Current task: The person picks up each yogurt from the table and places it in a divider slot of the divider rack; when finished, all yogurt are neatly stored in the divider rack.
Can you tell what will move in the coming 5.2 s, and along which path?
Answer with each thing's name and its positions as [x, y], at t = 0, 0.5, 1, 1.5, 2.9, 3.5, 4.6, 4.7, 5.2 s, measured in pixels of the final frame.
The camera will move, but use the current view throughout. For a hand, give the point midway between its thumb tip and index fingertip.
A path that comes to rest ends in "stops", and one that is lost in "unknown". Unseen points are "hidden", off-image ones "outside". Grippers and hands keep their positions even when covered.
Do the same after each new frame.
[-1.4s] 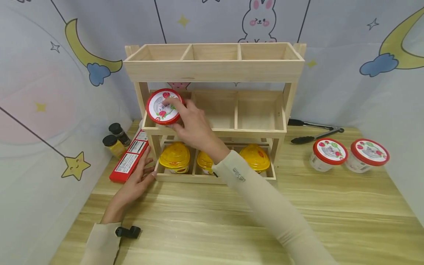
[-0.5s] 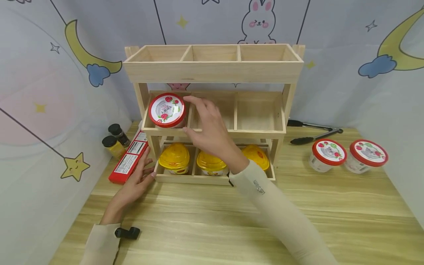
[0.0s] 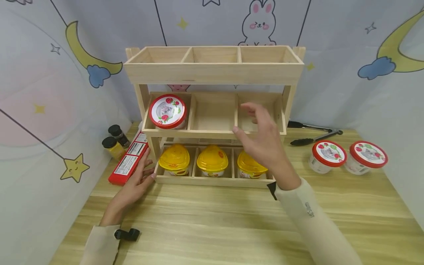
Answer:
red-lidded strawberry yogurt cup: [327, 158] [327, 158] [327, 158] [327, 157] [327, 156] [336, 138] [304, 106] [295, 106] [256, 105]
right hand: [233, 118] [287, 128] [324, 144] [329, 149] [318, 153] [329, 137] [298, 111] [288, 111] [249, 111]

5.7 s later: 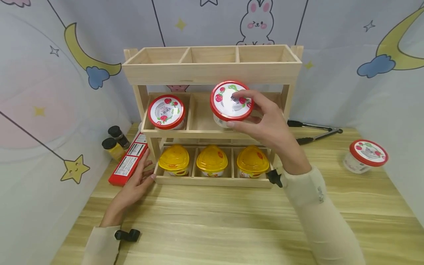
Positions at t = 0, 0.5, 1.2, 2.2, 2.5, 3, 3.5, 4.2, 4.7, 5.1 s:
red-lidded strawberry yogurt cup: [231, 104] [220, 107] [213, 111] stops
right hand: [227, 111] [216, 115] [210, 118] [210, 120] [211, 119] [242, 122] [295, 130] [346, 144] [361, 152] [359, 152]

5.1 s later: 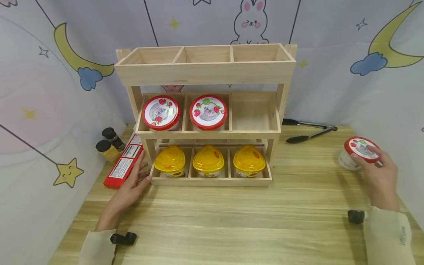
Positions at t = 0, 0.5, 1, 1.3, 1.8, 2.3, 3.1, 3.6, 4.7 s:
red-lidded strawberry yogurt cup: [359, 153] [360, 153] [360, 153] [360, 152] [360, 152] [363, 144] [348, 117] [318, 110] [270, 107]
right hand: [354, 149] [350, 151] [349, 150] [349, 151] [352, 151] [354, 144] [342, 121] [312, 117] [266, 115]

